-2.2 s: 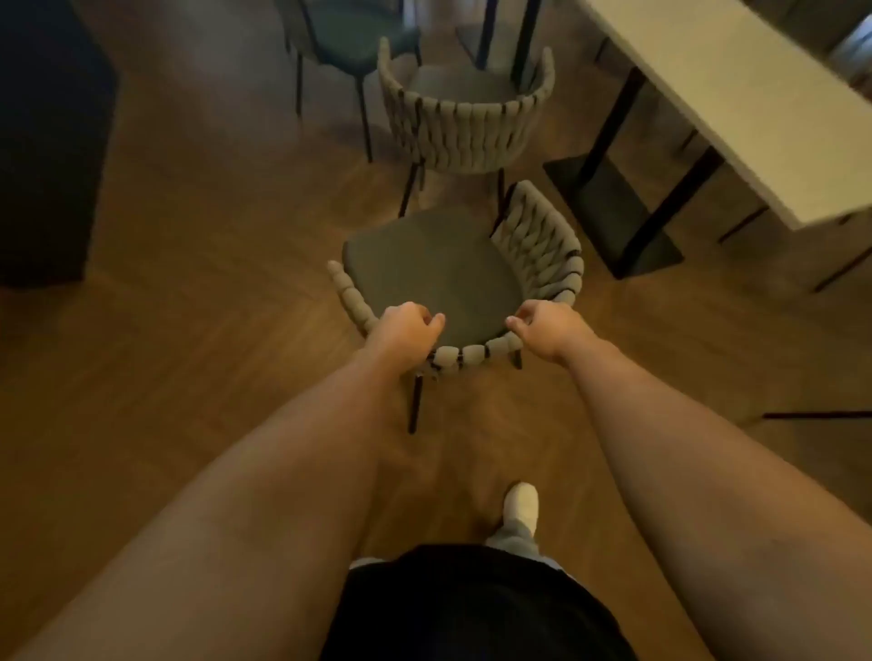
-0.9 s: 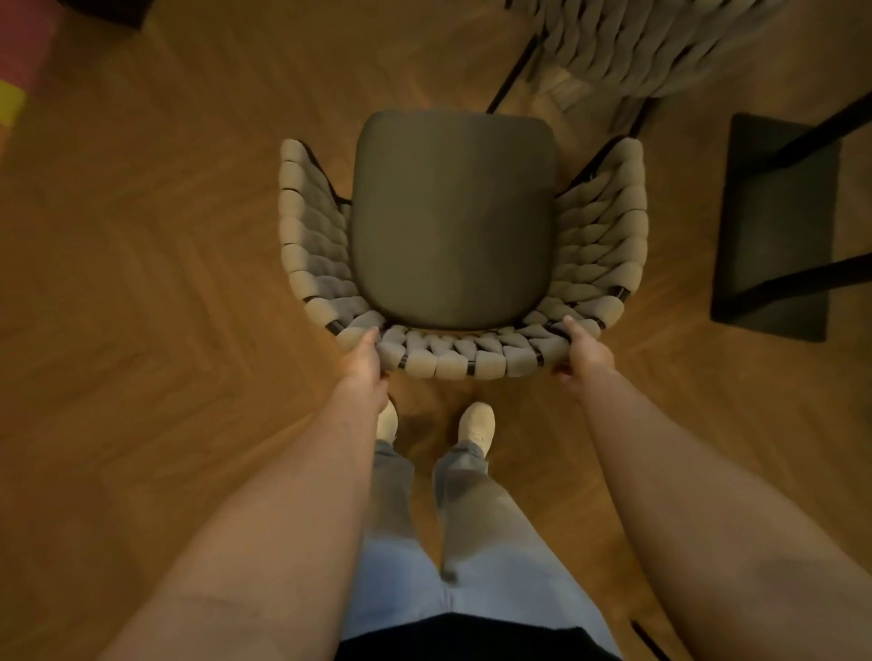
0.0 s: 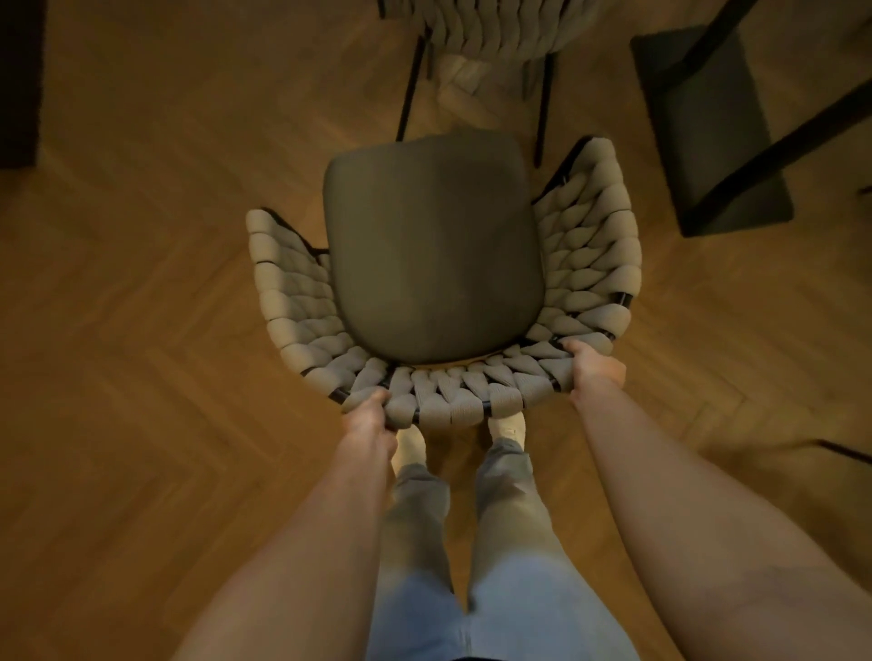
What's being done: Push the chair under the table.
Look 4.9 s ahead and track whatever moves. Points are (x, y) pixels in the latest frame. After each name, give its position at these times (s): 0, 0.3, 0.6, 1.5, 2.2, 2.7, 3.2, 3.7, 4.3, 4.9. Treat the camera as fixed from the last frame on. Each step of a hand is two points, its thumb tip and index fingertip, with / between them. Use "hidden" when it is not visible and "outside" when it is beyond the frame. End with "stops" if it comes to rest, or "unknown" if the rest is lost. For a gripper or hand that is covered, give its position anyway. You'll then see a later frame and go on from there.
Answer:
woven chair with olive-gray seat: (439, 266) (468, 280) (497, 286) (533, 297) (521, 256) (520, 244) (523, 249) (550, 241) (619, 213) (654, 209)
left hand: (395, 389)/(386, 393) (400, 397)/(386, 396) (407, 380)/(388, 379) (411, 312)/(394, 298) (395, 198)/(390, 190) (398, 166)/(374, 186) (372, 186)/(409, 193) (418, 161)/(444, 180) (510, 122)/(532, 141) (558, 106)/(577, 124)
right hand: (562, 337)/(580, 357) (577, 380)/(593, 403) (586, 407)/(593, 436) (551, 434)/(544, 463) (468, 346)/(456, 377) (448, 327)/(449, 385) (375, 276)/(417, 290) (423, 279)/(440, 279) (520, 224)/(541, 224) (565, 195)/(595, 203)

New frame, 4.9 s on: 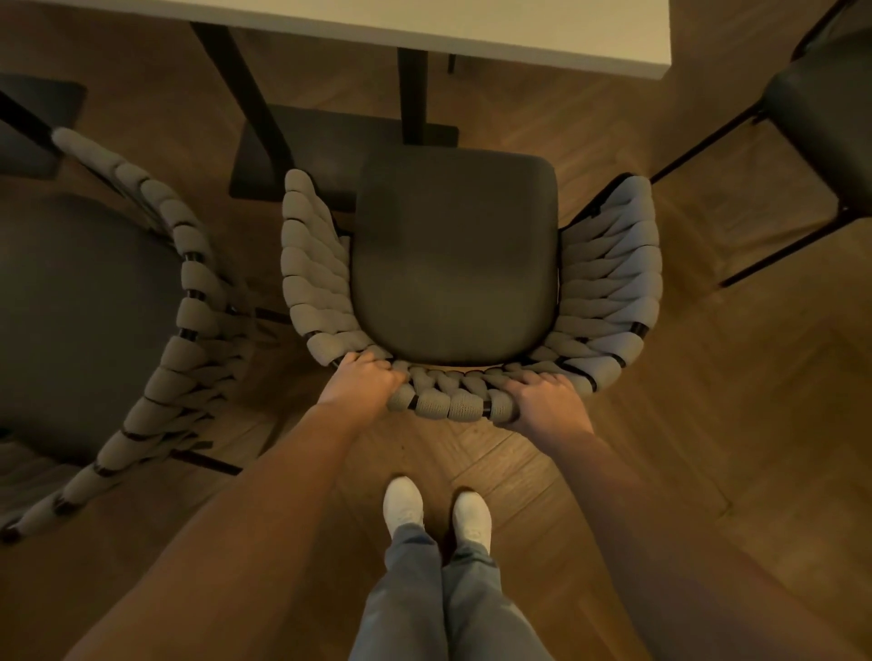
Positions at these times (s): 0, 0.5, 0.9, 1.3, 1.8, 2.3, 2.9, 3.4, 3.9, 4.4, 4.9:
woven chair with brown-gray seat: (89, 334) (89, 334) (89, 334) (89, 334) (89, 334) (91, 348) (108, 344) (105, 340) (113, 331) (131, 318) (134, 316)
left hand: (384, 390)/(403, 370) (421, 397)/(408, 365) (365, 427)/(359, 411) (186, 525)/(193, 512) (5, 552)/(51, 544) (23, 487)/(57, 492) (82, 482)/(107, 497) (11, 500)/(26, 521) outside outside outside
right hand: (492, 419)/(500, 382) (487, 405)/(499, 383) (449, 407)/(462, 400) (283, 455)/(308, 435) (120, 423)/(168, 391) (147, 299)/(219, 294) (172, 289)/(226, 283) (164, 336)/(218, 335) (145, 381)/(196, 392) (131, 407)/(161, 430) (114, 419)/(170, 442)

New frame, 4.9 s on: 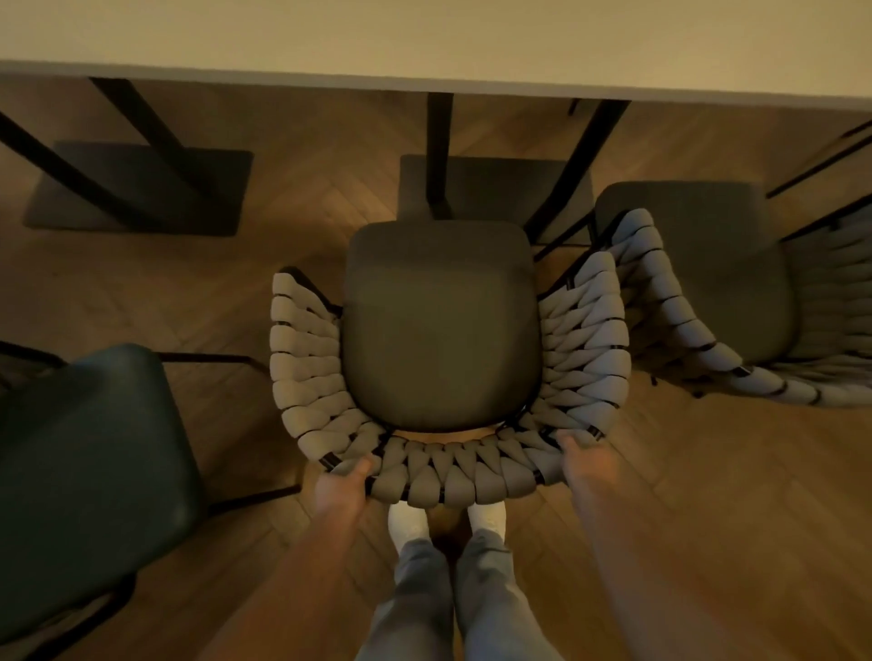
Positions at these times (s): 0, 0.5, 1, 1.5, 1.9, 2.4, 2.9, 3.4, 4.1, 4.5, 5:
woven chair with brown-gray seat: (443, 348) (444, 344) (451, 324) (462, 289) stops
left hand: (381, 460)/(360, 468) (417, 512)/(394, 456) (401, 463)/(404, 422) (418, 406)/(417, 373) (437, 398)/(419, 359) (350, 365)/(347, 363) (99, 505)/(114, 489) outside outside outside outside
right hand: (555, 432)/(580, 452) (477, 504)/(504, 456) (490, 472)/(507, 431) (503, 412)/(518, 379) (494, 395)/(515, 368) (403, 353)/(413, 353) (203, 438)/(230, 434) (52, 519)/(85, 507) outside outside outside

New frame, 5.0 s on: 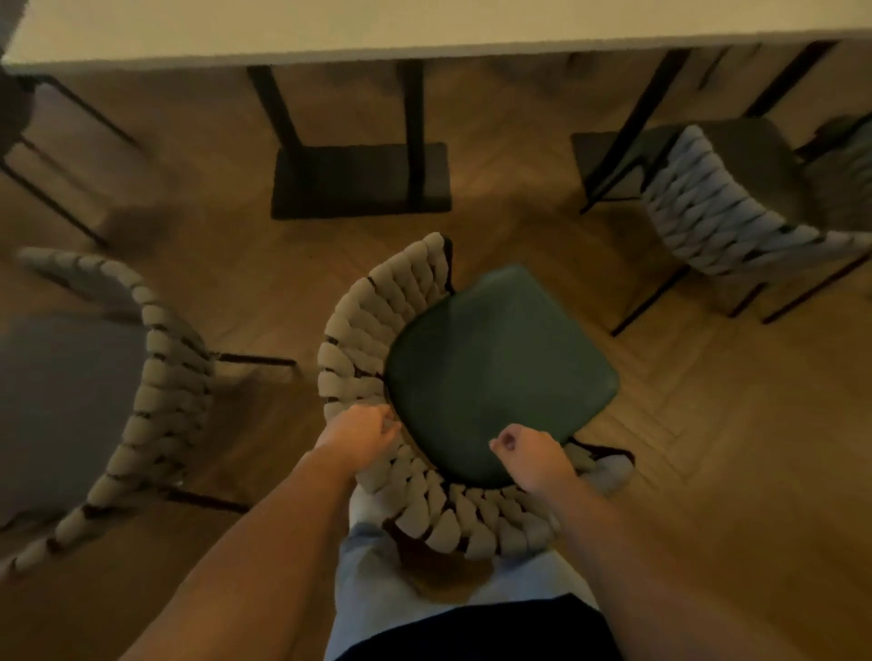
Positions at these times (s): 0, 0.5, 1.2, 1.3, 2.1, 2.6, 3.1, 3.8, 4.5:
woven chair with green seat: (484, 386) (484, 386) (483, 387) (483, 387) (513, 368) (522, 328) (542, 295) (557, 289) (560, 245)
left hand: (396, 422)/(394, 426) (332, 379)/(335, 371) (349, 380)/(338, 379) (349, 381)/(337, 378) (410, 410)/(394, 415) (468, 399)/(461, 405) (503, 361)/(494, 370) (550, 398)/(531, 365) (537, 339)/(537, 323)
right hand: (491, 437)/(498, 450) (484, 499)/(478, 512) (433, 508)/(442, 529) (433, 510)/(442, 534) (549, 492)/(562, 509) (616, 413)/(631, 424) (640, 362)/(656, 375) (599, 402)/(608, 372) (611, 347)/(607, 329)

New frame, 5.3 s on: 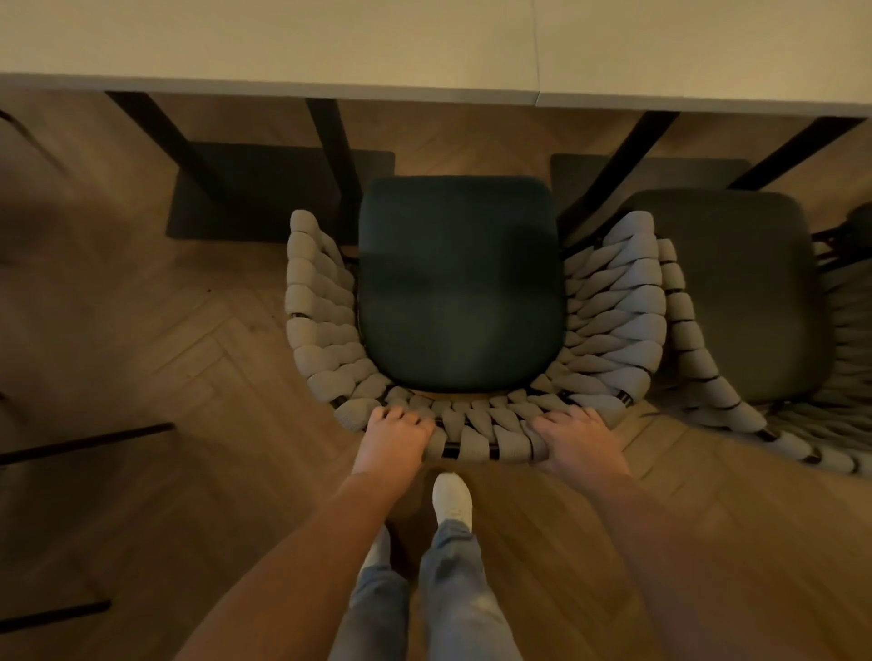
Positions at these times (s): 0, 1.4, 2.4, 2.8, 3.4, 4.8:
woven chair with gray seat: outside outside outside outside outside (88, 452)
left hand: (416, 441)/(431, 411) outside outside outside outside outside
right hand: (525, 454)/(526, 423) (27, 621)/(87, 565) outside outside outside outside

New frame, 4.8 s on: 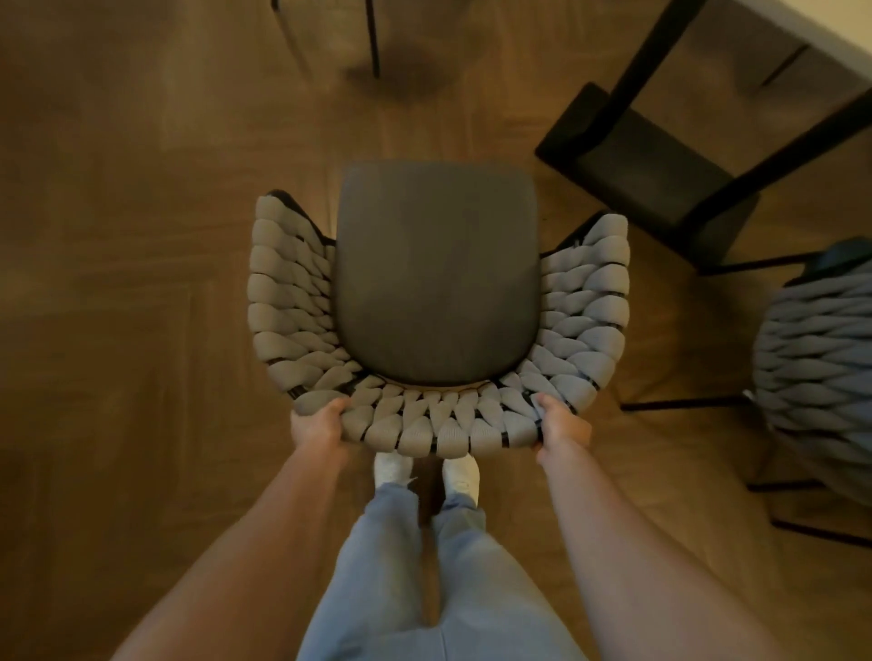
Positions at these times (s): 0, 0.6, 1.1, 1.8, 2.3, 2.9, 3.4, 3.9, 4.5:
woven chair with gray seat: (437, 296) (477, 322) (518, 335) (519, 335) (536, 319) (597, 269) (648, 234) (665, 231) (673, 234)
left hand: (351, 395)/(316, 395) (360, 398)/(331, 380) (397, 389)/(366, 369) (397, 437)/(418, 396) (408, 394)/(437, 373) (489, 330)/(513, 312) (555, 292)/(574, 277) (571, 291)/(591, 274) (571, 283)/(593, 268)
right hand: (529, 395)/(540, 405) (537, 455)/(549, 472) (565, 481)/(568, 503) (467, 492)/(500, 471) (494, 474)/(520, 451) (574, 401)/(593, 385) (637, 361)/(651, 348) (657, 353)/(672, 339) (657, 351)/(672, 346)

